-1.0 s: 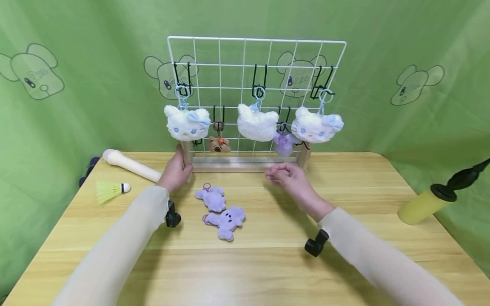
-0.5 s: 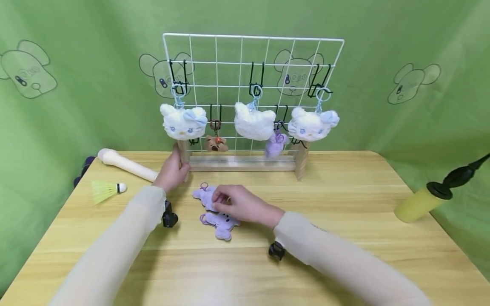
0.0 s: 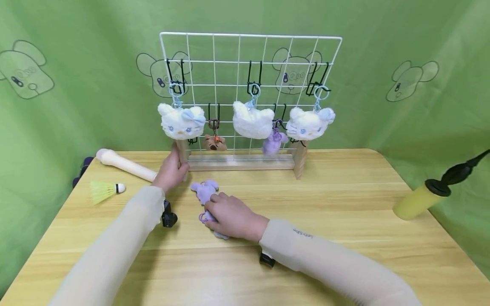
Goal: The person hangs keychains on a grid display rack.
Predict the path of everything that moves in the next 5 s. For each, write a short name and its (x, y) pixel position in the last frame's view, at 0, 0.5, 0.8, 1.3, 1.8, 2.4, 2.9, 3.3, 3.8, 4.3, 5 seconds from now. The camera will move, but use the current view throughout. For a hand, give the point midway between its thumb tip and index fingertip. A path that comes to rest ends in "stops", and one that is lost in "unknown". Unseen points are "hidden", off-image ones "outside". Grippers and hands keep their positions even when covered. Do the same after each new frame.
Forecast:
purple plush bunny keychain: (215, 224) (218, 224) (221, 224) (229, 218) (214, 191) (192, 166) (193, 166) (195, 160) stops
right hand: (219, 217) (219, 217) (222, 216) (229, 192) (225, 159) (209, 143) (209, 143) (219, 153) (213, 190) (225, 194) (218, 199)

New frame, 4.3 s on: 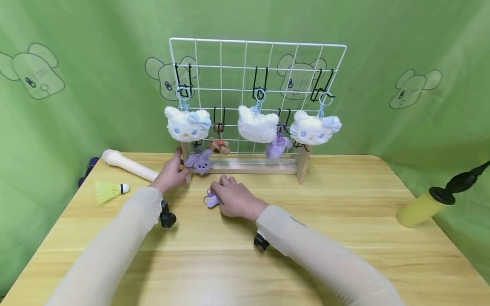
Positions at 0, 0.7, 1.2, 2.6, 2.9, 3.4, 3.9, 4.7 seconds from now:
purple plush bunny keychain: (214, 200) (210, 201) (209, 205) (248, 213) (259, 205) (290, 188) (301, 176) hidden
right hand: (228, 197) (221, 201) (220, 207) (242, 193) (261, 178) (304, 162) (323, 151) unknown

